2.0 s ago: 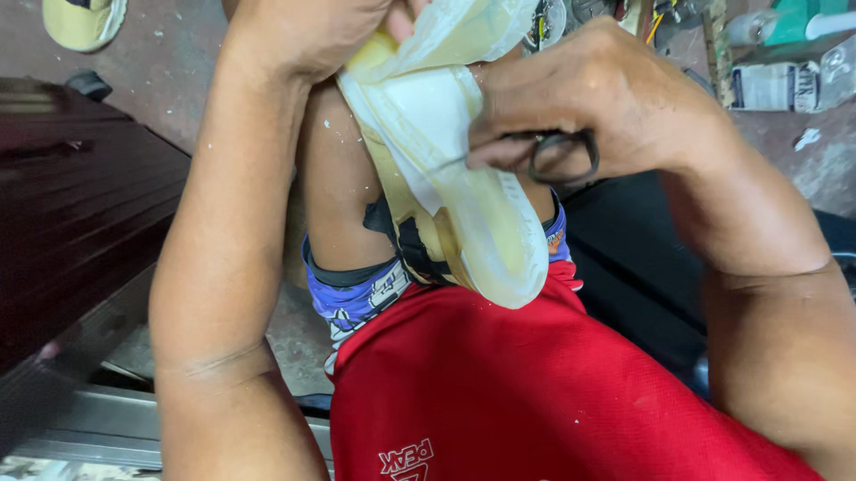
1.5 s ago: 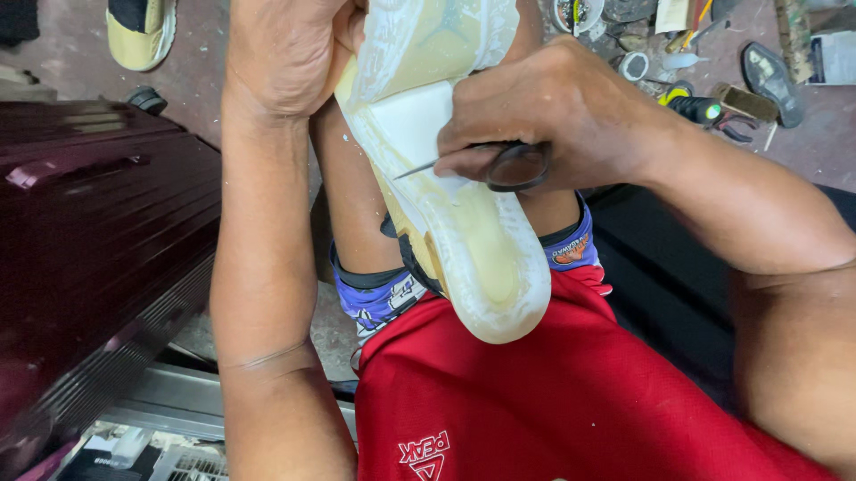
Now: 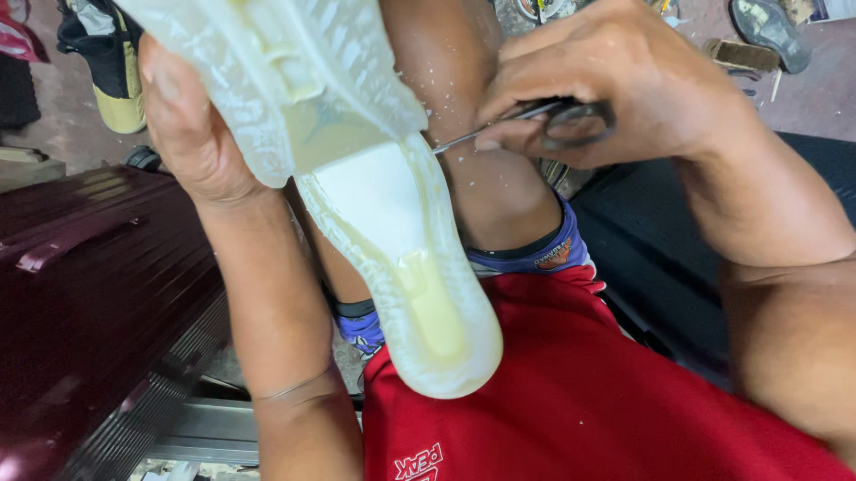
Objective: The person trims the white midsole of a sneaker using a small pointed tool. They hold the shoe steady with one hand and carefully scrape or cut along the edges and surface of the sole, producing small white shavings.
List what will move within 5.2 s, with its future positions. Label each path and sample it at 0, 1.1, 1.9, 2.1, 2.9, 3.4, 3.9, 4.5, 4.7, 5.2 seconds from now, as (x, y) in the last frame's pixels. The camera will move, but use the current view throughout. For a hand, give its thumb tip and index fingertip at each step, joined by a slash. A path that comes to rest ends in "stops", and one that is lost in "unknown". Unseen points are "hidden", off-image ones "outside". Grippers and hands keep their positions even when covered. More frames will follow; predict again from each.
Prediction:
black-handled scissors: (528, 120) (501, 154) (498, 137) (500, 144) (500, 137) (504, 145) (498, 146) (497, 149) (492, 138) (503, 185)
left hand: (166, 75)/(209, 13) (154, 64)/(221, 27) (159, 133)/(217, 122) (162, 131)/(219, 122) (167, 120)/(231, 139) (173, 119)/(234, 133) (173, 125)/(233, 136) (173, 122)/(227, 132) stops
right hand: (501, 146)/(486, 119) (475, 165)/(461, 150) (465, 156)/(465, 144) (467, 166)/(467, 154) (472, 153)/(472, 142) (477, 154)/(473, 141) (480, 155)/(481, 136) (470, 151)/(469, 135) (468, 148)/(476, 128) (491, 202)/(482, 159)

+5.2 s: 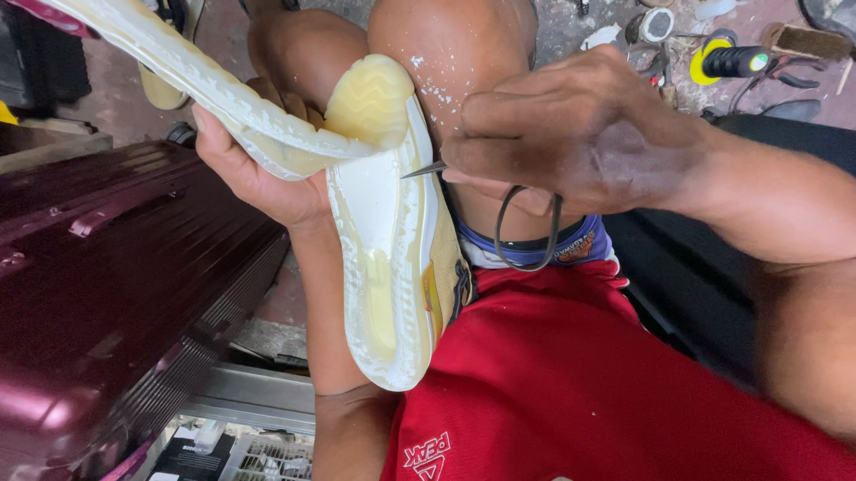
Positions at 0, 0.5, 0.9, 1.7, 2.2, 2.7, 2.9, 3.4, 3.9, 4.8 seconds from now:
black-handled scissors: (498, 180) (494, 158) (492, 147) (488, 164) (494, 144) (493, 173) (492, 144) (490, 145) (492, 159) (517, 182)
left hand: (187, 109)/(242, 118) (188, 112)/(244, 91) (190, 109)/(238, 75) (192, 107)/(233, 47) (190, 105)/(225, 54) (178, 99)/(236, 114) (179, 96)/(234, 110) (178, 97)/(231, 113) (185, 101)/(236, 105) (185, 93)/(237, 108)
right hand: (486, 197)/(477, 153) (477, 160)/(464, 128) (485, 151)/(462, 121) (474, 131)/(455, 116) (486, 153)/(455, 119) (464, 154)/(444, 127) (480, 152)/(451, 118) (481, 174)/(451, 129) (477, 155)/(445, 122) (493, 185)/(439, 152)

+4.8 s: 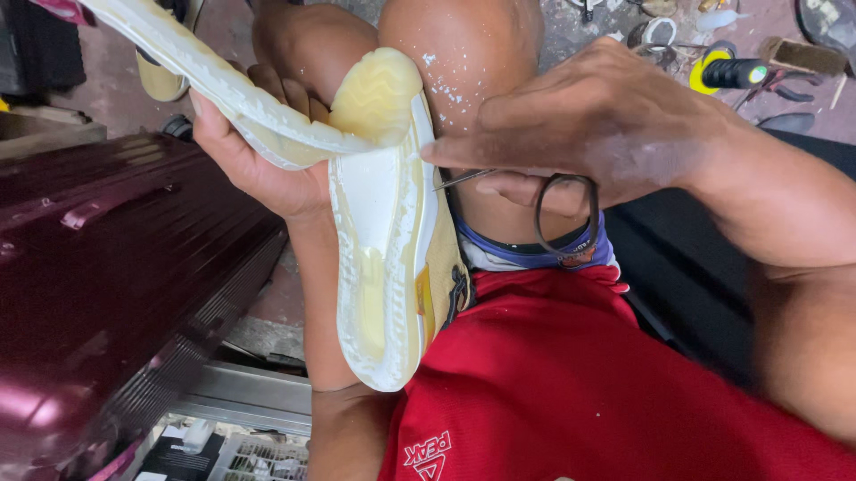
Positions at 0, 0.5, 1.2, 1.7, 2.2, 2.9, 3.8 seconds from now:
black-handled scissors: (522, 180) (514, 154) (511, 112) (500, 115) (508, 124) (504, 130) (500, 136)
right hand: (497, 183)/(444, 149) (508, 183)/(415, 143) (492, 130)/(457, 105) (484, 127)/(443, 108) (491, 136)/(447, 120) (495, 139)/(449, 123) (495, 137)/(447, 108)

